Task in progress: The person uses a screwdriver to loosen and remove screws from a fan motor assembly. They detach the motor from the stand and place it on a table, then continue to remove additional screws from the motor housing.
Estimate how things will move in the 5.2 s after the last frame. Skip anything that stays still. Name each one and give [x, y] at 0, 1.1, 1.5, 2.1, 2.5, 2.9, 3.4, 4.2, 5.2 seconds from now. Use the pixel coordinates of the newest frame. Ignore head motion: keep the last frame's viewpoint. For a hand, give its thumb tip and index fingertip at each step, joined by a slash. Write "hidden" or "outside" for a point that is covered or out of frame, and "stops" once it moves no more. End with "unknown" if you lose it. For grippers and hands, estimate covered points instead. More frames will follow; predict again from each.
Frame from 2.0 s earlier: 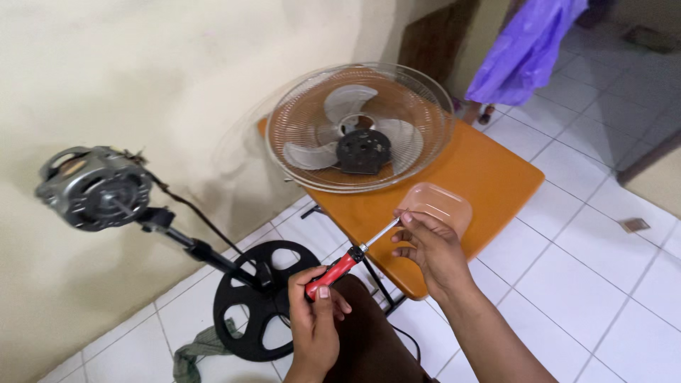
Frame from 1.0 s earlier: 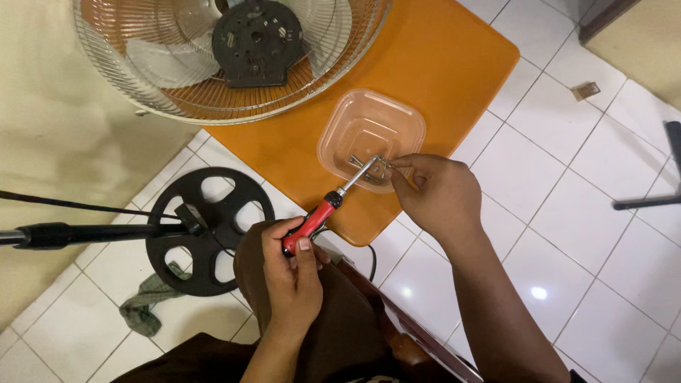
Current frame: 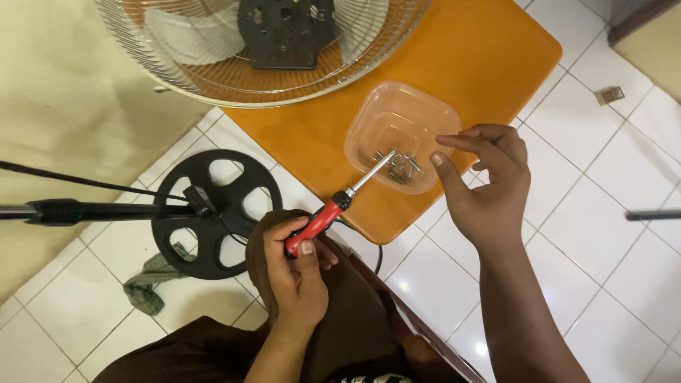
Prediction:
red and black screwdriver: [337, 203] outside outside outside outside outside outside outside outside
left hand: [308, 240]/[303, 222] outside outside outside outside outside outside outside outside
right hand: [435, 159]/[441, 142] [28, 279]/outside outside outside outside outside outside outside outside

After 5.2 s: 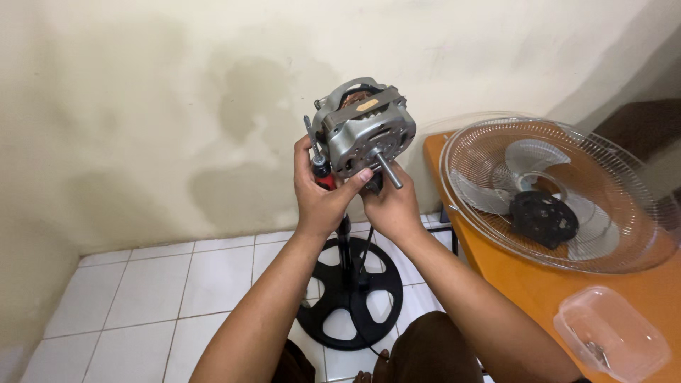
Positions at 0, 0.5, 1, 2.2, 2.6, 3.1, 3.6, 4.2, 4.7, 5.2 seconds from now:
red and black screwdriver: [320, 165] [390, 219] [449, 301] [480, 340] [485, 335] [487, 332] [486, 333] [488, 332] [490, 330] [492, 327]
metal fan motor assembly: [364, 128] [439, 189] [510, 280] [538, 351] [543, 352] [543, 348] [540, 343] [538, 339] [540, 335] [544, 336]
clear plastic container: [610, 332] [610, 332] [610, 332] [610, 332] [610, 332] [610, 332] [610, 332] [610, 332] [632, 332] [660, 323]
left hand: [367, 173]/[326, 133] [441, 237]/[394, 182] [503, 330]/[460, 265] [524, 379]/[492, 329] [524, 370]/[498, 334] [521, 357]/[500, 339] [515, 350]/[501, 346] [516, 343]/[502, 346] stops
right hand: [364, 184]/[363, 162] [422, 240]/[427, 219] [488, 327]/[483, 299] outside outside outside outside outside [629, 382]/[637, 372] [595, 369]/[615, 342]

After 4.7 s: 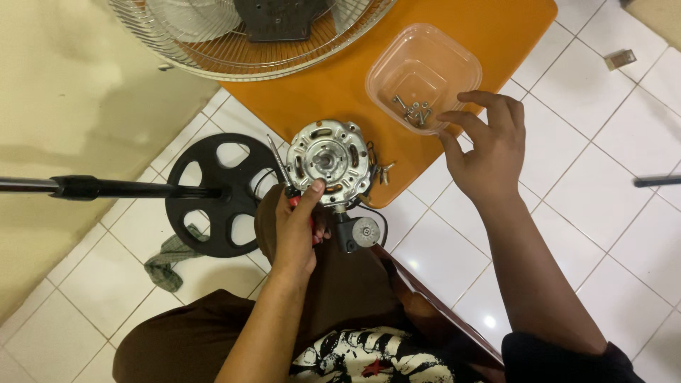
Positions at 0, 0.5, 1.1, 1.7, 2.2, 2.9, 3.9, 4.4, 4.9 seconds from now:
red and black screwdriver: [291, 190] [292, 184] [299, 175] [304, 164] [311, 157] [330, 173] [339, 170] [332, 156] [335, 143]
metal fan motor assembly: [330, 165] [335, 162] [345, 163] [349, 163] [362, 157] [374, 140] [372, 146] [371, 141] [373, 139]
clear plastic container: [424, 79] [431, 60] stops
left hand: [318, 182]/[317, 189] [321, 179]/[320, 184] [330, 173]/[324, 179] [337, 163]/[322, 174] [338, 164]/[332, 162] [380, 188]/[341, 148] [365, 180]/[347, 140] [355, 168]/[335, 125] [348, 167]/[342, 128]
right hand: [443, 134]/[444, 120] [399, 156]/[396, 119] [367, 213]/[325, 162] [354, 197]/[333, 139] [351, 191]/[367, 112] [352, 176]/[388, 107] [353, 185]/[384, 113] [359, 196]/[406, 125] [390, 251]/[410, 186]

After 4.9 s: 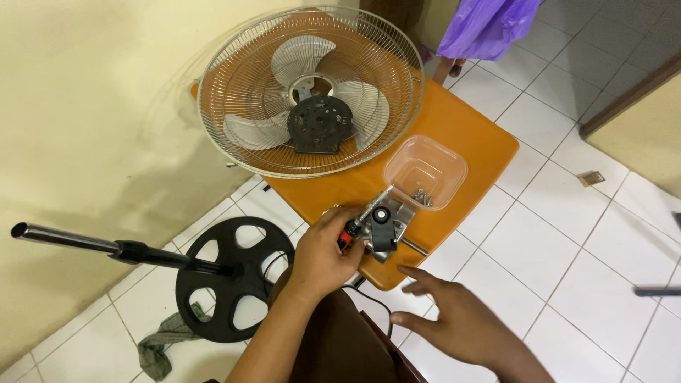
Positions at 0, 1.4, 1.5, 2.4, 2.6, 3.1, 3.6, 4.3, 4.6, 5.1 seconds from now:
red and black screwdriver: [353, 226] [313, 232] [319, 234] [323, 209] [320, 213] [312, 258] [332, 255] [342, 281] [340, 298] [334, 285]
metal fan motor assembly: [382, 224] [360, 221] [360, 221] [362, 219] [364, 219] [355, 213] stops
left hand: [363, 244]/[359, 215] [349, 242]/[325, 215] [363, 250]/[325, 218] [343, 210]/[339, 192] [338, 216]/[333, 197] [330, 264]/[328, 246] [334, 280]/[343, 266] [318, 311]/[350, 283] [327, 325]/[347, 300] [337, 340]/[337, 290]
right hand: [396, 316]/[410, 264] [360, 254]/[381, 197] [360, 251]/[379, 196] [352, 259]/[365, 180] [352, 254]/[366, 182] [344, 247]/[370, 195] [347, 252]/[367, 195] [339, 254]/[364, 199] stops

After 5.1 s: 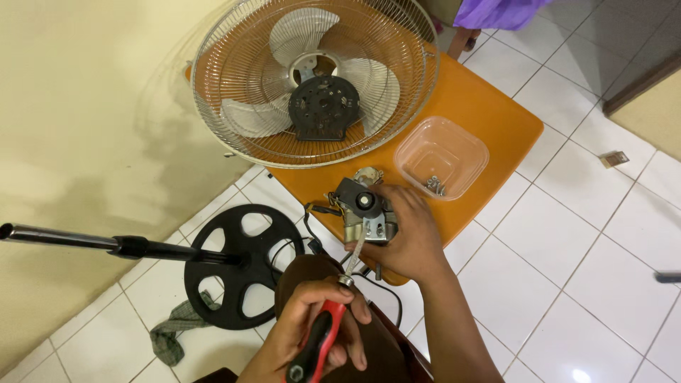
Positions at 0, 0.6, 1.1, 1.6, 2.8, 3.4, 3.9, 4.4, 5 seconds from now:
red and black screwdriver: [340, 293] [300, 273] [290, 272] [292, 273] [317, 250] [319, 247] [331, 224] [344, 219] [342, 208]
left hand: [344, 355]/[344, 297] [289, 309]/[300, 267] [256, 285]/[284, 267] [258, 272]/[294, 258] [336, 247]/[333, 233] [343, 241]/[337, 229] [355, 225]/[346, 217] [372, 227]/[359, 198] [352, 221]/[324, 171]

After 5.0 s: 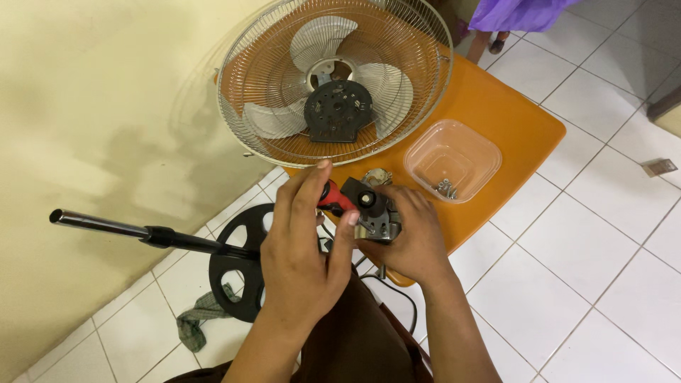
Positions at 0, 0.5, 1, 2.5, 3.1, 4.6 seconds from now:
red and black screwdriver: [338, 201] [341, 202] [343, 202] [339, 205] [347, 214] [344, 206]
left hand: [349, 214]/[321, 167] [339, 203]/[326, 166] [347, 202]/[327, 168] [349, 213]/[330, 181] [347, 230]/[338, 210] [362, 210]/[336, 197]
right hand: [357, 244]/[376, 190] [355, 247]/[376, 190] [355, 247]/[377, 190] [360, 251]/[376, 192] [374, 250]/[381, 233] [364, 247]/[373, 225]

